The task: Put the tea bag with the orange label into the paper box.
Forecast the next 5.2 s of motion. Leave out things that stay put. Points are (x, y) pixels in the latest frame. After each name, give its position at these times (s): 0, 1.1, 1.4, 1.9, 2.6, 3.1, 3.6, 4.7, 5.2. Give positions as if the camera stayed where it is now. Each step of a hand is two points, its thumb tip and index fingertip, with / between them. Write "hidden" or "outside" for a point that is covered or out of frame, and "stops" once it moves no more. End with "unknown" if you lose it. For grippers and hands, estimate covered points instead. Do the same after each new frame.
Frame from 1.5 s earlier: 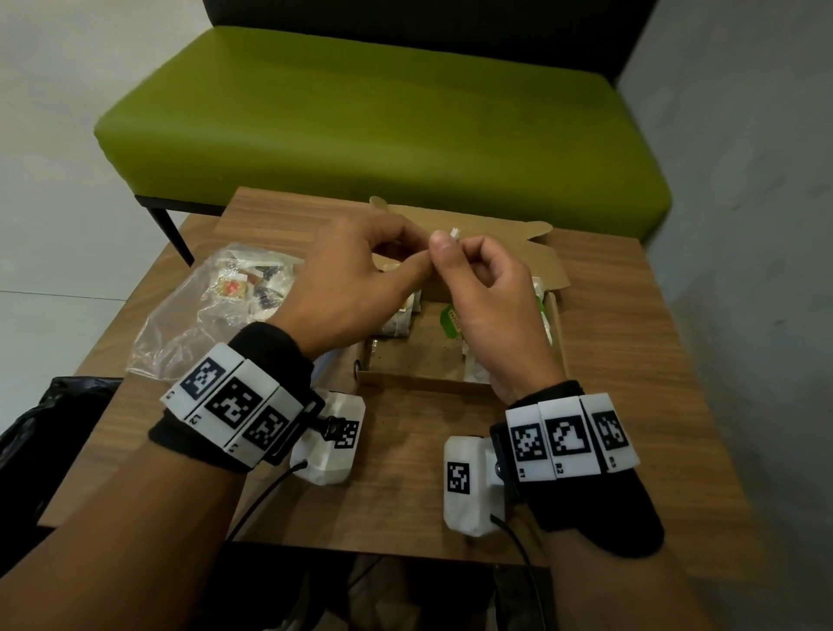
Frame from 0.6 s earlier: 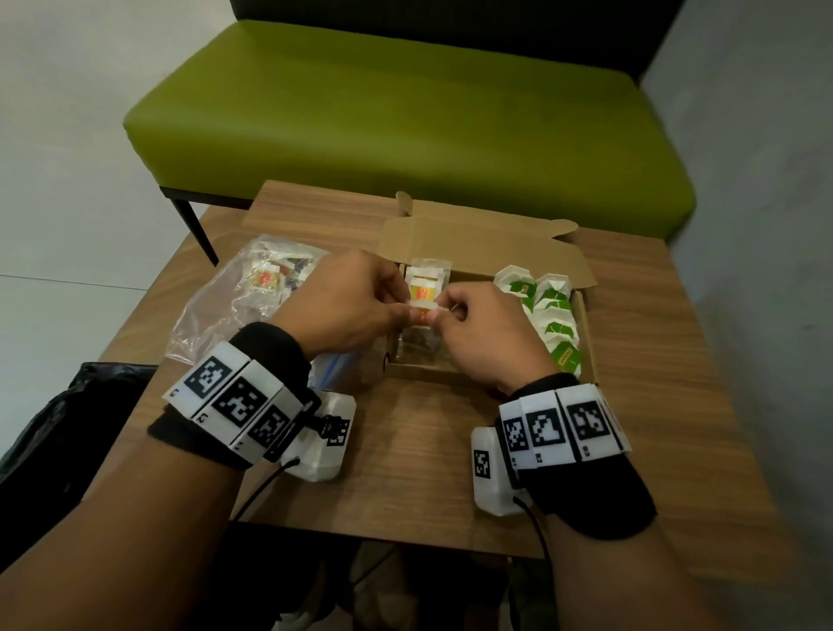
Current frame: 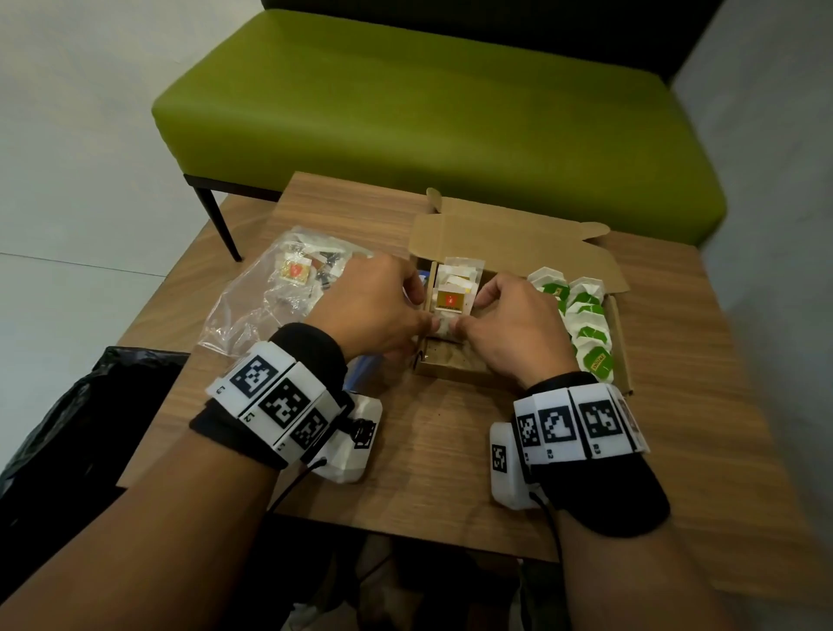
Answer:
tea bag with green label: hidden (534, 321) (509, 288) (481, 238) (484, 202) (500, 261) (500, 284) (570, 351) (601, 363)
left hand: (442, 316)/(425, 300) (547, 329)/(523, 309) (505, 261)/(503, 275) (471, 211)/(471, 227) (457, 176)/(469, 189) (510, 228)/(502, 258) (510, 251)/(496, 271) (572, 337)/(567, 336) (590, 350)/(591, 345)
right hand: (453, 314)/(476, 303) (612, 207)/(505, 229) (531, 248)/(509, 242) (504, 305)/(501, 298) (490, 297)/(468, 325) (511, 274)/(502, 280) (528, 256)/(527, 259) (608, 324)/(603, 330) (591, 393)/(590, 397)

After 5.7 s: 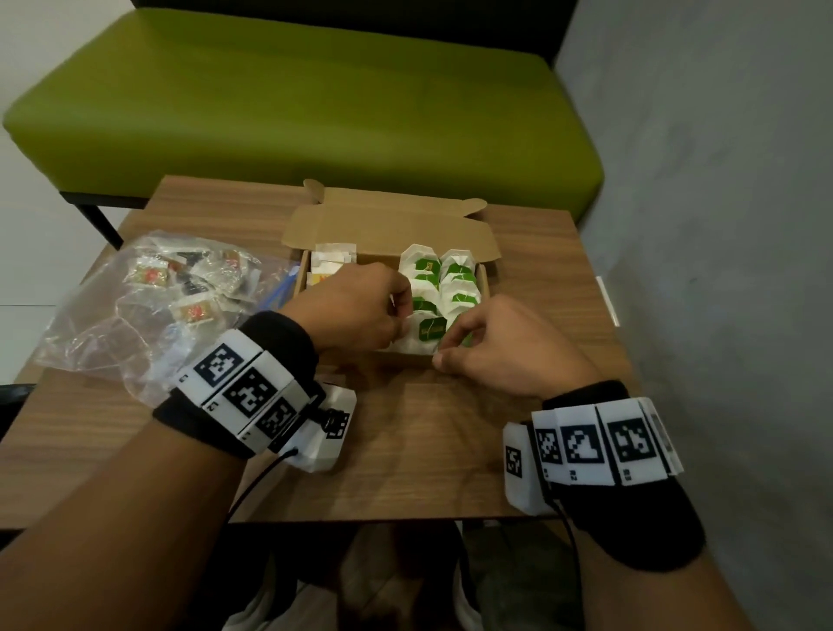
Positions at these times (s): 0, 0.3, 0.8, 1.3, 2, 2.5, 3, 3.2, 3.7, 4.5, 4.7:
clear plastic zip bag: (163, 310) (163, 310) (163, 310) (163, 310) (163, 310) (163, 310) (163, 310) (163, 310) (101, 333) (130, 318) (139, 317)
left hand: (407, 323)/(407, 323) (395, 325)/(395, 322) (412, 343)/(411, 316) (421, 343)/(415, 277) (419, 346)/(408, 269) (419, 345)/(408, 282) (253, 231)/(230, 233) (145, 240)/(127, 217) (97, 297)/(133, 272) (164, 302)/(148, 312) (144, 299)/(141, 308)
right hand: (428, 354)/(436, 353) (407, 360)/(417, 350) (420, 357)/(439, 354) (431, 351)/(443, 345) (444, 329)/(451, 325) (452, 331)/(462, 329) (282, 308)/(291, 318) (248, 343)/(251, 351) (179, 349)/(183, 312) (210, 337)/(197, 347) (205, 339)/(201, 352)

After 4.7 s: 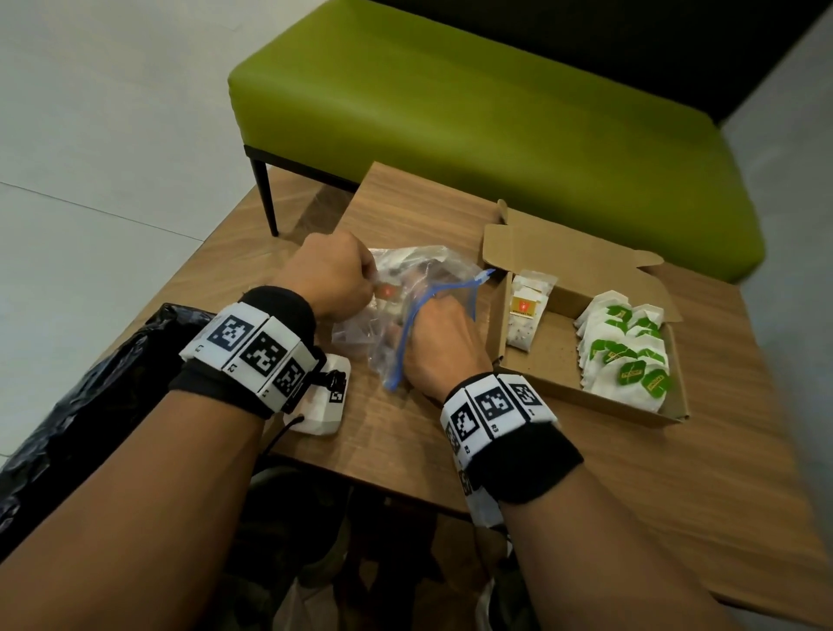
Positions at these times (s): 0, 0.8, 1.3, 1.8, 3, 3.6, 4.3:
clear plastic zip bag: (397, 299) (398, 289) (407, 279) (430, 286) (526, 293) stops
bunch of orange-label tea bags: hidden (406, 303) (468, 274) (535, 256) (652, 306) (635, 340) (670, 336)
tea bag with orange label: hidden hidden hidden hidden (582, 365) (563, 357) (547, 350)
left hand: (374, 277)/(375, 286) (350, 268)/(363, 266) (357, 259)/(366, 256) (403, 228)/(397, 201) (659, 347)/(654, 279) (680, 335)/(695, 304) (558, 336)/(559, 307)
right hand: (409, 326)/(408, 337) (402, 312)/(392, 300) (448, 266)/(451, 254) (525, 234)/(526, 240) (657, 276)/(650, 255) (679, 278)/(622, 276) (685, 285)/(680, 293)

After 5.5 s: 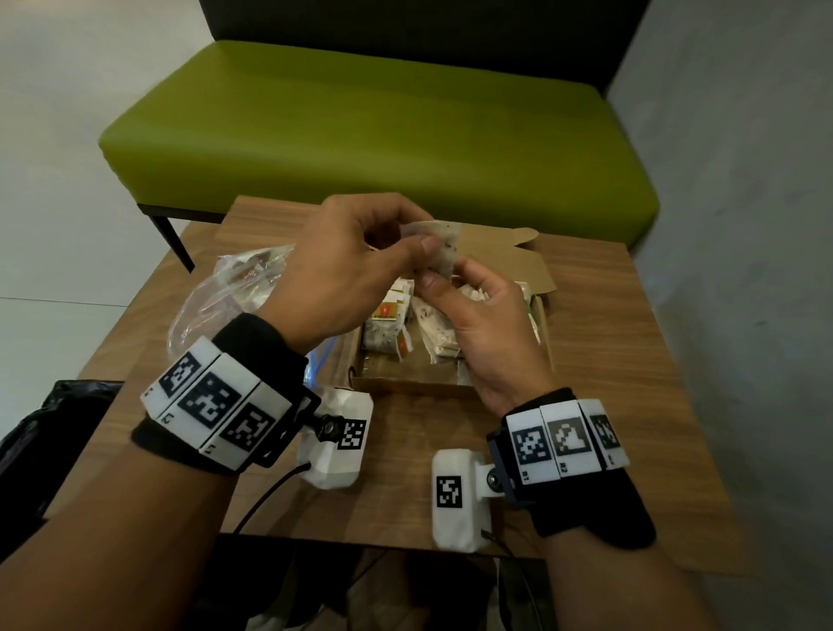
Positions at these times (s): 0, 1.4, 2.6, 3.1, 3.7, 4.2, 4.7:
bunch of orange-label tea bags: (440, 325) (427, 348) (448, 314) (448, 313) (445, 336) (425, 363) (442, 337)
tea bag with orange label: (432, 246) (418, 224) (402, 257) (420, 250) (395, 341) (382, 338) (375, 346)
left hand: (441, 234)/(440, 234) (407, 193)/(436, 227) (425, 253)/(415, 247) (431, 247)/(423, 246) (402, 320)/(403, 309) (378, 306)/(388, 299) (455, 306)/(443, 298)
right hand: (416, 271)/(412, 257) (400, 298)/(392, 288) (428, 268)/(432, 263) (434, 262)/(432, 256) (437, 299)/(424, 297) (407, 318)/(398, 322) (470, 236)/(423, 283)

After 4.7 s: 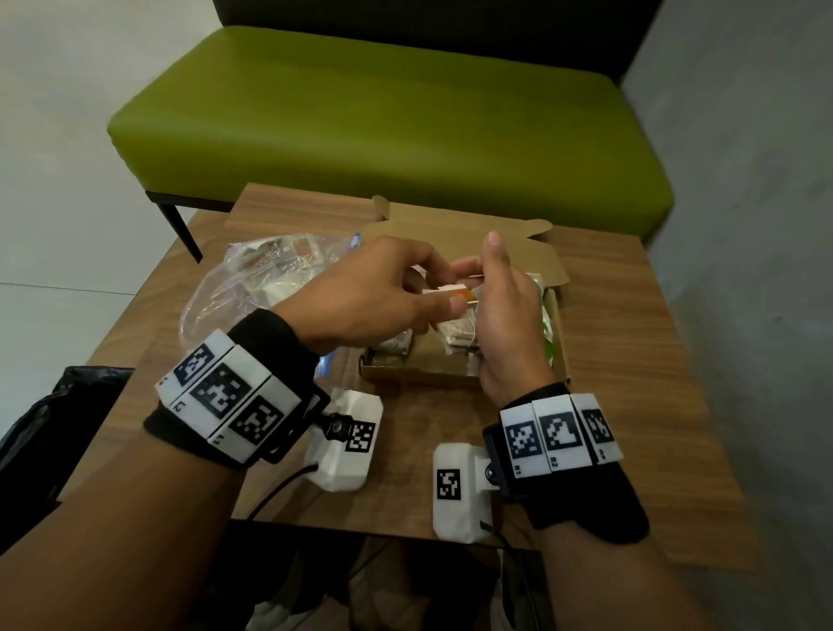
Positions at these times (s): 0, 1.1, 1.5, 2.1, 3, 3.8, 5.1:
bunch of orange-label tea bags: (457, 328) (462, 313) (488, 300) (484, 281) (467, 300) (442, 340) (476, 320)
tea bag with orange label: (452, 294) (440, 243) (427, 250) (430, 260) (430, 269) (410, 300) (395, 335)
left hand: (471, 296)/(458, 288) (424, 219)/(414, 223) (416, 229)/(418, 199) (415, 230)/(409, 192) (418, 233)/(418, 212) (420, 287)/(418, 284) (436, 265)/(426, 267)
right hand: (487, 225)/(438, 273) (446, 267)/(439, 242) (461, 262)/(479, 255) (455, 238)/(456, 244) (446, 261)/(449, 270) (408, 307)/(413, 318) (459, 260)/(452, 262)

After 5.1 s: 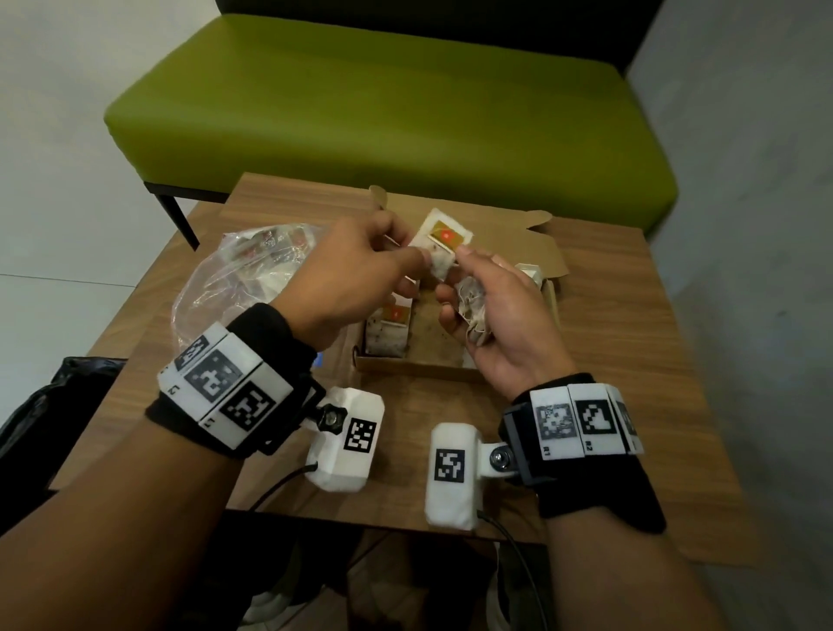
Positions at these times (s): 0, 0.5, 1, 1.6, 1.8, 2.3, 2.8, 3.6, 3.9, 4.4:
bunch of orange-label tea bags: (471, 310) (479, 282) (512, 279) (522, 283) (528, 280) (482, 288) (468, 286) (450, 315) (476, 297) (467, 288)
tea bag with orange label: (440, 242) (419, 340) (444, 350) (454, 349) (447, 332) (419, 251) (407, 284) (393, 335) (384, 338) hidden
left hand: (430, 254)/(420, 256) (424, 263)/(422, 261) (446, 334)/(455, 311) (445, 335)/(448, 330) (439, 315)/(450, 312) (421, 247)/(431, 237) (418, 288)/(427, 269) (390, 335)/(392, 329) (456, 267)/(427, 273) (464, 276)/(451, 278)
right hand: (454, 249)/(447, 251) (431, 266)/(433, 272) (468, 272)/(466, 271) (471, 273)/(473, 271) (486, 268)/(483, 272) (434, 275)/(432, 282) (419, 275)/(428, 267) (408, 319)/(408, 322) (509, 231)/(450, 255) (489, 232)/(454, 242)

